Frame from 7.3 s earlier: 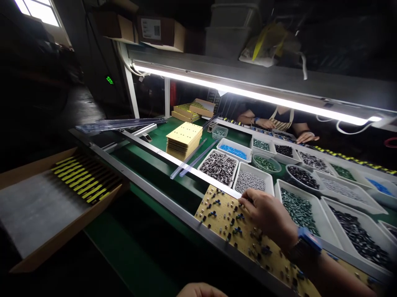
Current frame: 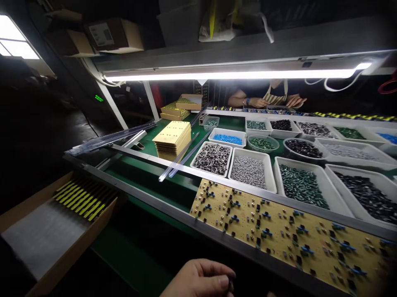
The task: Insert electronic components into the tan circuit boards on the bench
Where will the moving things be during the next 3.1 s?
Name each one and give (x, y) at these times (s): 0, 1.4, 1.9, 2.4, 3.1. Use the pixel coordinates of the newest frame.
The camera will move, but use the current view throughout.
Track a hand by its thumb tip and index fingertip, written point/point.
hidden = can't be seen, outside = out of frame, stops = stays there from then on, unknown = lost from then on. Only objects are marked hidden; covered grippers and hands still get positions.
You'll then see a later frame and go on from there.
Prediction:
small black electronic component: hidden hidden hidden (246, 282) (228, 216)
handful of small electronic components: (230, 285) hidden hidden (205, 285) hidden
left hand: (230, 281)/(231, 279) (204, 205)/(207, 206) (203, 205)/(207, 207) (227, 262)/(225, 275) outside

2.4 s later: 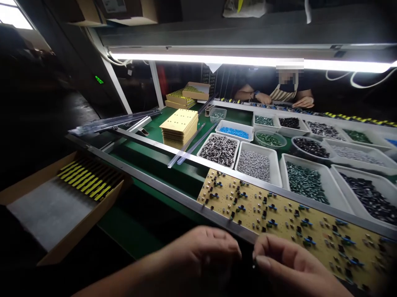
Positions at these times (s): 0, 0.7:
small black electronic component: (254, 262) (234, 204)
left hand: (237, 244)/(233, 255) (246, 292)/(254, 291)
right hand: (249, 244)/(252, 256) (238, 203)/(236, 207)

